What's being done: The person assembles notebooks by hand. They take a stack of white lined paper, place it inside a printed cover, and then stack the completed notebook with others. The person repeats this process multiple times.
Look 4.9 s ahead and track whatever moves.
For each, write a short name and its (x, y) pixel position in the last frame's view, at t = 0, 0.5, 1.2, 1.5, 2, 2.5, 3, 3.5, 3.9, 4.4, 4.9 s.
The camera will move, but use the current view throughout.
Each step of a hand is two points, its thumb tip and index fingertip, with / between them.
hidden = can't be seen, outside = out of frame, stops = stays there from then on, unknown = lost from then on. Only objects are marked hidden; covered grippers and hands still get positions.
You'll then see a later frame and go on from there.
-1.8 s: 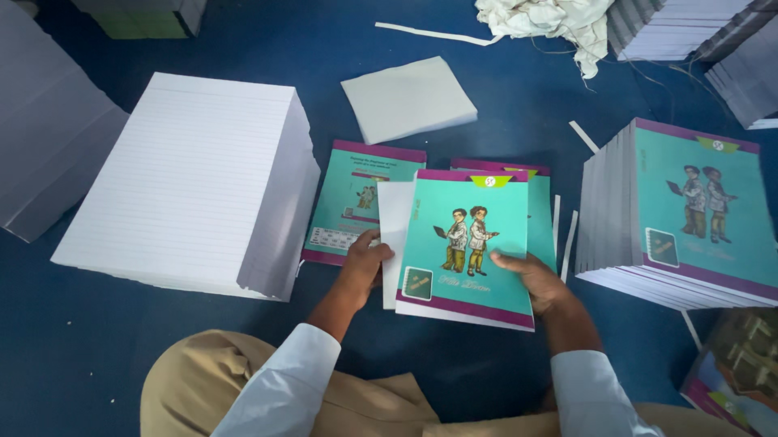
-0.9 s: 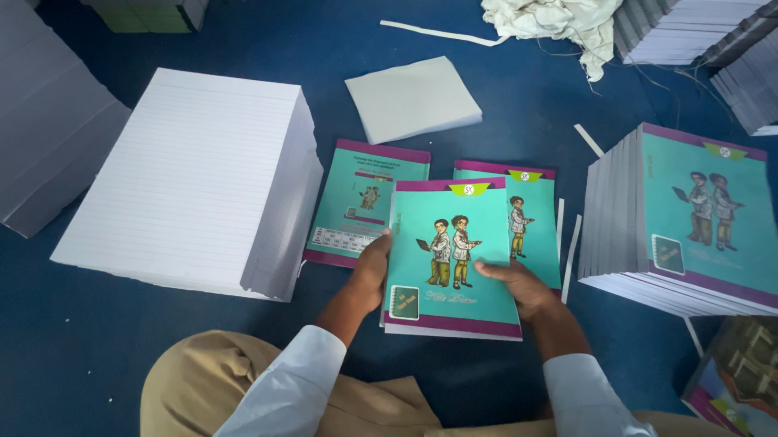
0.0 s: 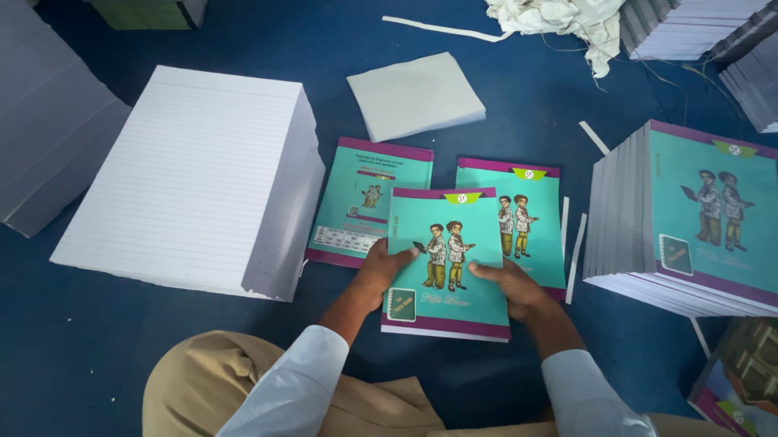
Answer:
teal-covered notebook with white pages: (445, 261) (446, 256) (441, 245) (441, 251) (443, 247) (437, 249) (437, 254) (437, 261) stops
left hand: (417, 251)/(416, 245) (415, 249)/(409, 240) (412, 241)/(405, 224) (414, 243)/(406, 231) (416, 244)/(412, 226) (411, 246)/(405, 230) (413, 250)/(405, 234) (412, 255)/(403, 242) stops
right hand: (470, 267)/(472, 259) (471, 259)/(483, 254) (472, 262)/(478, 259) (470, 267)/(471, 259) (472, 262)/(476, 255) (476, 255)/(493, 265) (478, 165)/(493, 162) (481, 125)/(491, 127) (469, 114)/(493, 109) (468, 126)/(483, 123) (488, 113)/(487, 115)

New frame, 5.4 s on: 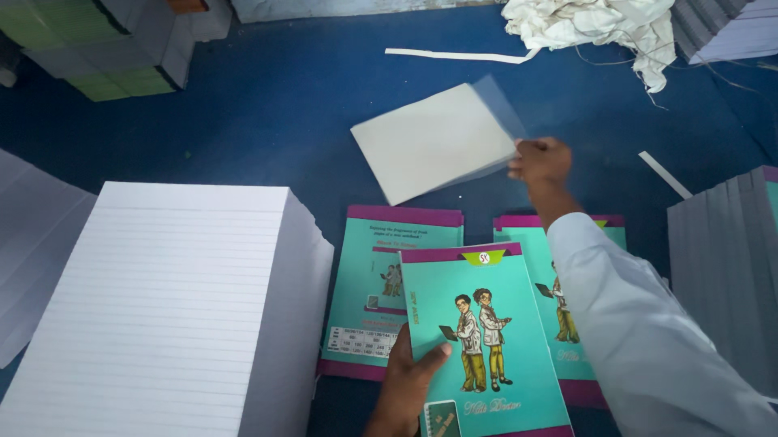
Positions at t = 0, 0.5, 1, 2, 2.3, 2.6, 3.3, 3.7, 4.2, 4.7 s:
teal-covered notebook with white pages: (481, 344) (479, 344) (479, 336) (475, 326) (476, 328) (477, 328) (477, 324) (478, 325) (475, 324) (483, 322)
clear plastic cover sheet: (452, 138) (486, 130) (516, 179) (484, 322) (486, 325) (479, 328) (478, 328) (479, 332) (475, 324) (483, 322)
left hand: (449, 346)/(438, 323) (450, 343)/(437, 319) (447, 336)/(436, 315) (437, 315)/(440, 304) (438, 313)/(439, 301) (443, 321)/(441, 304) (443, 323)/(441, 304) (445, 326)/(436, 301) (445, 323)/(437, 300) (453, 320)/(446, 299)
right hand: (515, 136)/(520, 139) (525, 171)/(535, 160) (528, 216)/(526, 206) (481, 377)/(483, 367) (462, 408)/(458, 395) (451, 416)/(447, 402) (445, 424)/(438, 403) (444, 429)/(439, 413) (441, 436)/(453, 418) (527, 389)/(512, 427)

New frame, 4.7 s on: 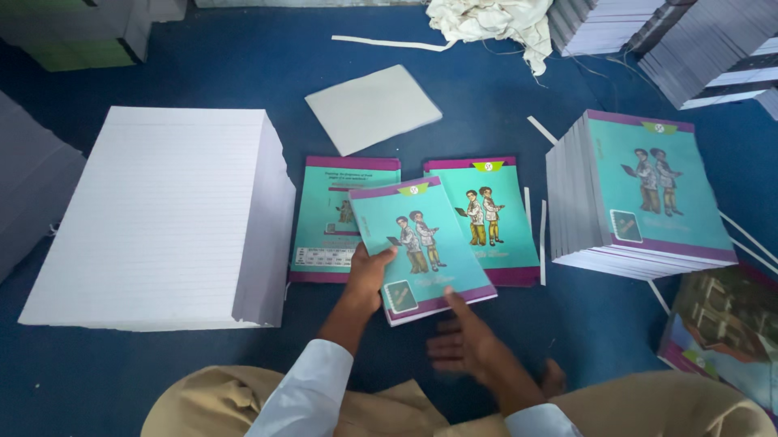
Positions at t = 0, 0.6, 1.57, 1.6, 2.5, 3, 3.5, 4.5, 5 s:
teal-covered notebook with white pages: (419, 248) (429, 249) (452, 236) (451, 237) (435, 215) (437, 216) (438, 215) (440, 214) (424, 213)
left hand: (396, 246)/(390, 234) (406, 251)/(396, 240) (359, 213)/(370, 215) (364, 214)/(373, 216) (363, 227)/(359, 201) (370, 224)/(359, 193) (370, 225)/(364, 201) (379, 220)/(367, 201) (381, 219)/(368, 196)
right hand: (454, 294)/(446, 332) (456, 289)/(451, 286) (519, 244)/(508, 235) (518, 245)/(509, 235) (487, 237)/(489, 222) (499, 229)/(496, 215) (500, 223)/(495, 210) (503, 220)/(502, 202) (441, 195)/(450, 138)

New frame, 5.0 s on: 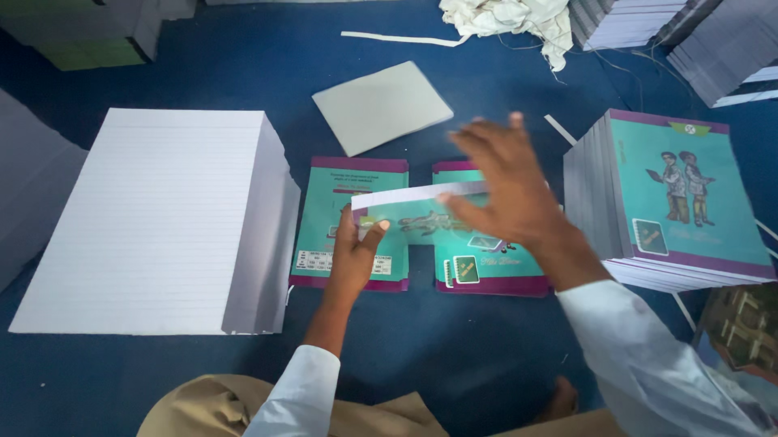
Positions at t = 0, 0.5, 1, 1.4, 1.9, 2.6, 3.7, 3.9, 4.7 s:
teal-covered notebook with white pages: (432, 217) (435, 218) (435, 209) (432, 198) (446, 192) (450, 206) (448, 205) (449, 207) (435, 197)
left hand: (386, 223)/(374, 199) (388, 220)/(376, 201) (381, 213)/(339, 187) (398, 218)/(389, 196) (405, 213)/(400, 197) (395, 217)/(381, 195) (396, 220)/(384, 200) stops
right hand: (448, 201)/(459, 140) (437, 216)/(424, 172) (456, 203)/(448, 189) (465, 199)/(458, 184) (495, 199)/(486, 181) (475, 224)/(477, 208) (468, 226)/(486, 200) (470, 230)/(492, 197) (482, 225)/(481, 215)

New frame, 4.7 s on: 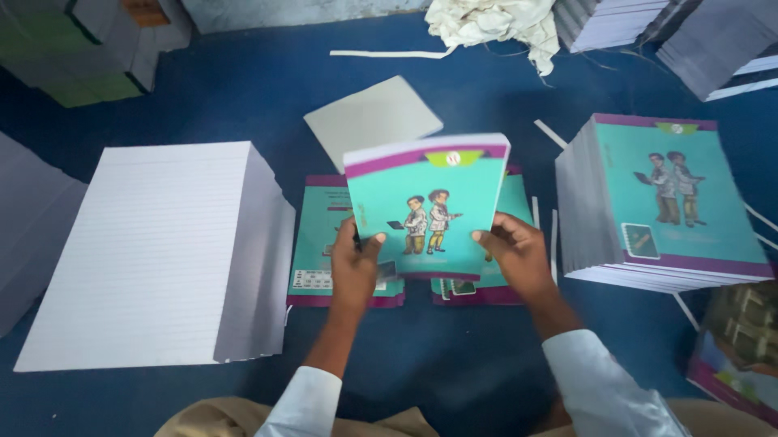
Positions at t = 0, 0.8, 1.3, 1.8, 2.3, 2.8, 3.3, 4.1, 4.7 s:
teal-covered notebook with white pages: (427, 210) (566, 162) (686, 166) (685, 183) (676, 184) (670, 188) stops
left hand: (385, 234)/(376, 218) (498, 161)/(491, 155) (606, 156)/(588, 161) (616, 173)/(591, 176) (612, 175)/(589, 177) (608, 176)/(589, 180) (605, 177)/(587, 176) (599, 175)/(574, 174) (637, 155)/(585, 169)
right hand: (475, 235)/(474, 224) (627, 171)/(624, 164) (755, 169)/(735, 166) (744, 196)/(729, 189) (726, 187)/(719, 184) (720, 203)/(705, 194) (711, 199)/(712, 193) (709, 199)/(717, 191) (727, 181)/(693, 195)

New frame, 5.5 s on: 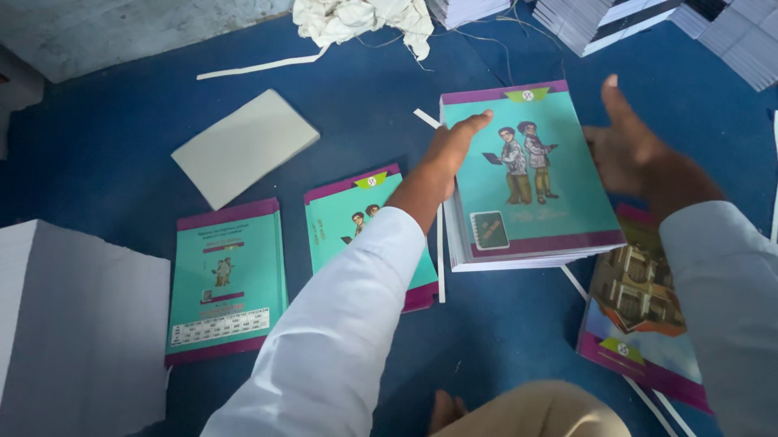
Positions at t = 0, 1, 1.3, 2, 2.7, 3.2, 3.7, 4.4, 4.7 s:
left hand: (490, 115)/(477, 122) (498, 181)/(473, 209) (506, 189)/(476, 206) (457, 177)/(451, 188) (312, 260)/(323, 254) (261, 297)/(263, 283) (286, 324)/(266, 295) (282, 334)/(272, 304) (278, 327)/(273, 304)
right hand: (616, 79)/(558, 142) (592, 168)/(587, 149) (624, 138)/(570, 183) (640, 97)/(621, 135) (395, 212)/(408, 220) (327, 281)/(357, 268) (369, 323)/(381, 280) (386, 330)/(393, 291) (385, 331)/(393, 291)

